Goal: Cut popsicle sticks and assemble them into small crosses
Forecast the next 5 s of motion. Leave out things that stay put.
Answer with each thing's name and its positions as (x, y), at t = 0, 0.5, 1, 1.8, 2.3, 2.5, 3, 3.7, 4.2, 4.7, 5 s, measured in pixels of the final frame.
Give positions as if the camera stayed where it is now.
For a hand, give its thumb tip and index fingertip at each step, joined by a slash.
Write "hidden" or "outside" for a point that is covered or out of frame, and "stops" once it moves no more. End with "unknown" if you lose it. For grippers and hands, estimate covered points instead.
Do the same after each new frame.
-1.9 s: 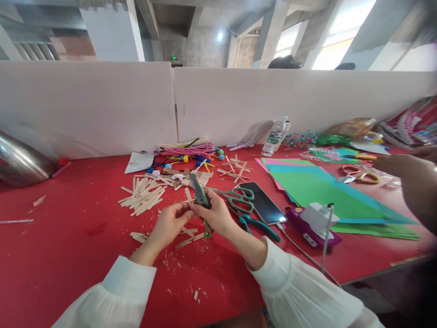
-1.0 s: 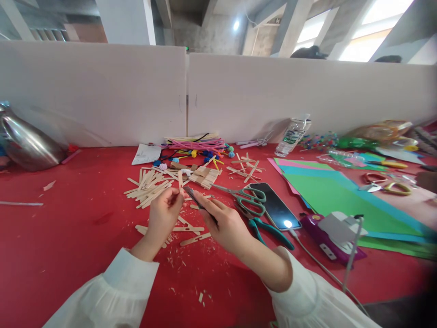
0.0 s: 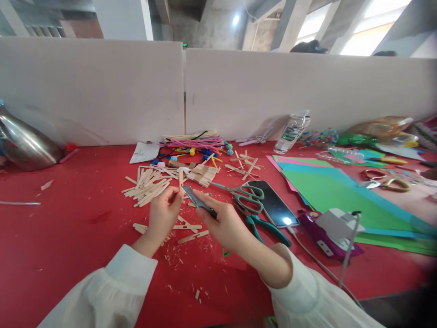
green utility knife: (206, 209) (203, 211) (203, 208) (204, 209) (202, 211) (199, 209) (203, 208) (202, 212) (202, 220) (203, 209) (202, 211)

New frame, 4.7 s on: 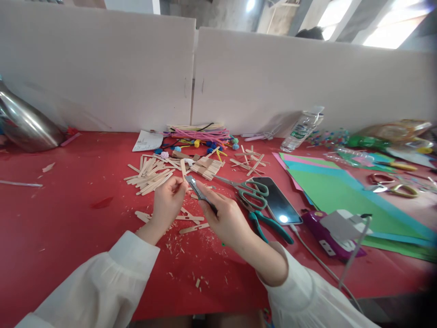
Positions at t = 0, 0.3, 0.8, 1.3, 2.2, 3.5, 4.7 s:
green utility knife: (207, 201) (207, 203) (206, 212) (209, 200) stops

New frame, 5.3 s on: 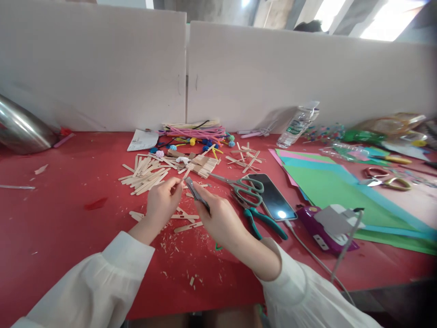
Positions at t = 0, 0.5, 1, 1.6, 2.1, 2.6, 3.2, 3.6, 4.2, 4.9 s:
green utility knife: (202, 200) (187, 192) (201, 201) (202, 201) (197, 201) (201, 201) (202, 201) (200, 203) (190, 187) (199, 202)

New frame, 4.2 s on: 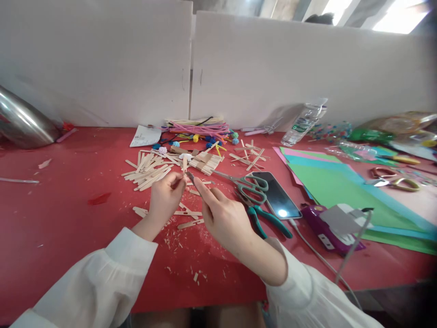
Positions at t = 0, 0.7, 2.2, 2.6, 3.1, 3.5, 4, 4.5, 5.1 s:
green utility knife: (194, 183) (203, 199) (210, 188) (212, 185) (214, 195) (206, 207) stops
notched wooden popsicle stick: (184, 168) (185, 168) (188, 174) (187, 180) (186, 191) stops
left hand: (186, 179)/(187, 182) (186, 179)/(188, 183) (196, 184)/(196, 189) (188, 179)/(189, 187) (180, 189)/(180, 200) (179, 189)/(183, 195) stops
right hand: (207, 203)/(195, 181) (205, 203)/(195, 179) (196, 193)/(205, 189) (201, 193)/(207, 187) (212, 199)/(203, 181) (211, 209)/(194, 193) (211, 214)/(195, 193) (204, 216)/(191, 194) (208, 215)/(192, 193)

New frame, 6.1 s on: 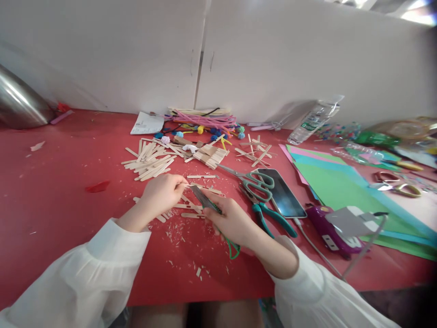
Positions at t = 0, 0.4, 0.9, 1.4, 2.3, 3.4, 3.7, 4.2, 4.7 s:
green utility knife: (212, 208) (210, 205) (201, 195) (209, 206) (222, 187) (215, 198) (208, 190) (204, 190) (211, 186)
notched wooden popsicle stick: (190, 186) (192, 186) (193, 186) (192, 186) (196, 176) (191, 166) (191, 167) (192, 168) (190, 173)
left hand: (184, 184)/(187, 188) (184, 183)/(186, 188) (186, 185)/(187, 190) (185, 185)/(187, 189) (205, 183)/(203, 178) (193, 177)/(191, 189) (192, 179)/(189, 192) (192, 182)/(191, 195) (193, 181)/(196, 191)
right hand: (206, 210)/(196, 189) (210, 210)/(198, 187) (218, 217)/(199, 192) (211, 212)/(199, 188) (208, 186)/(216, 188) (216, 196)/(207, 184) (218, 198)/(207, 184) (219, 202)/(208, 186) (219, 197)/(210, 183)

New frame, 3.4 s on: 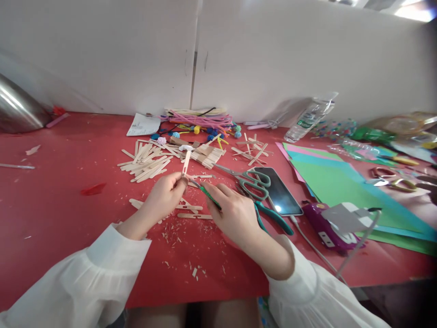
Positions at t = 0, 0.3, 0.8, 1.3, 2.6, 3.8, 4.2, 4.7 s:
green utility knife: (211, 198) (204, 191) (200, 190) (207, 186) (224, 237) (215, 246) (213, 242) (212, 244)
notched wooden popsicle stick: (186, 167) (187, 168) (188, 168) (186, 173) (200, 207) (202, 221) stops
left hand: (188, 178)/(186, 190) (188, 179)/(185, 193) (187, 182)/(187, 196) (189, 181)/(192, 192) (195, 204)/(198, 211) (197, 217)/(197, 225) stops
right hand: (211, 197)/(202, 185) (213, 198)/(203, 184) (215, 202)/(204, 186) (215, 197)/(206, 183) (228, 245)/(216, 213) (228, 276)/(213, 238) (229, 277)/(212, 238) (224, 280)/(205, 240)

